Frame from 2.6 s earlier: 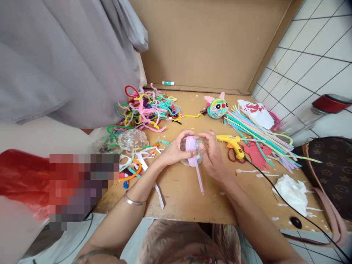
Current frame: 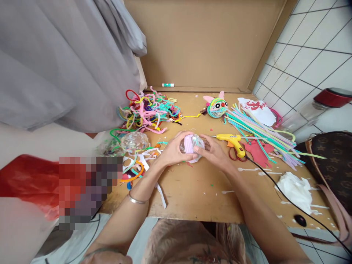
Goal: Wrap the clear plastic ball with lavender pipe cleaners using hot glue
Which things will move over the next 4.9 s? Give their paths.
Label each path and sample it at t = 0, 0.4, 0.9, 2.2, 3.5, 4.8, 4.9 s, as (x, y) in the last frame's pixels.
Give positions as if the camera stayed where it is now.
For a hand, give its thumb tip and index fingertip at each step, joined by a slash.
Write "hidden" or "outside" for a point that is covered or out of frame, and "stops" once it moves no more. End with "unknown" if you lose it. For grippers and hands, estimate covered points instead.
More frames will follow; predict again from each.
yellow hot glue gun: (232, 140) (232, 140) (232, 140) (218, 132) stops
right hand: (193, 148)/(197, 136) (195, 148)/(195, 140) (215, 135)/(217, 132) (219, 139)/(224, 136) stops

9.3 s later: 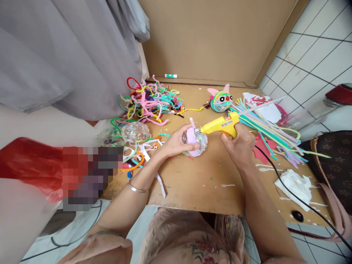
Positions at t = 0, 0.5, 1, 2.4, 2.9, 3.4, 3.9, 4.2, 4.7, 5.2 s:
yellow hot glue gun: (222, 124) (226, 122) (236, 124) (235, 133) stops
left hand: (199, 147)/(196, 129) (199, 147)/(196, 129) (199, 147)/(196, 129) (198, 147)/(196, 127) (199, 147)/(196, 128) (199, 147)/(196, 128) (199, 147)/(196, 128) (199, 147)/(196, 128) (201, 148)/(195, 128) (198, 139)/(196, 128)
right hand: (226, 134)/(229, 134) (222, 131)/(231, 133) (230, 129)/(237, 132) (206, 136)/(203, 138) (208, 143)/(201, 141) (206, 143)/(201, 142) (205, 145)/(199, 144) (204, 146)/(198, 144) stops

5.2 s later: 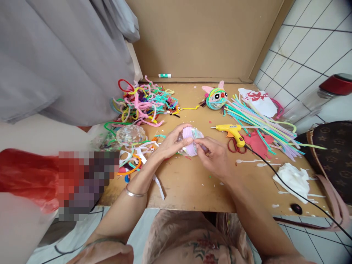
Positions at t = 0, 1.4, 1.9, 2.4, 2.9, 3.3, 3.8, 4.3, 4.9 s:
left hand: (194, 139)/(192, 127) (192, 138)/(191, 127) (193, 139)/(193, 126) (195, 139)/(193, 123) (195, 139)/(193, 130) (196, 139)/(194, 133) (195, 139)/(194, 138) (196, 147)/(195, 137) (196, 148)/(196, 137)

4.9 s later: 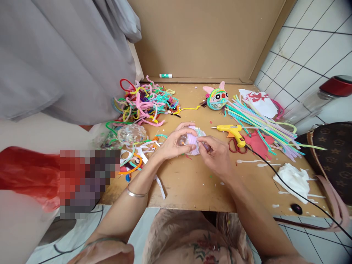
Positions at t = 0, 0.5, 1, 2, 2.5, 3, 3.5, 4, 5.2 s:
yellow hot glue gun: (232, 131) (232, 131) (232, 131) (232, 131) (227, 129) (232, 128) (229, 122) (220, 126) (218, 127)
left hand: (197, 148)/(197, 137) (200, 156)/(196, 137) (198, 152)/(196, 137) (195, 147)/(191, 132) (194, 144)/(190, 131) stops
right hand: (201, 144)/(196, 143) (201, 144)/(195, 142) (200, 144)/(195, 142) (203, 140)/(202, 140) (226, 129)/(229, 129) (231, 133)/(239, 131) (226, 131)/(233, 125) (219, 137)/(223, 132) (219, 138)/(221, 128)

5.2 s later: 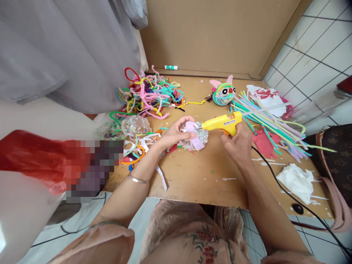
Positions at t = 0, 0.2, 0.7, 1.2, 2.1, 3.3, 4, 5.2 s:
yellow hot glue gun: (224, 122) (224, 123) (224, 122) (225, 123) (225, 122) (225, 122) (236, 118) (236, 139)
right hand: (224, 134)/(226, 124) (224, 134)/(226, 125) (224, 135)/(227, 126) (225, 134)/(228, 125) (225, 134)/(227, 125) (225, 134)/(228, 129) (226, 128)/(236, 128) (201, 129)/(200, 130)

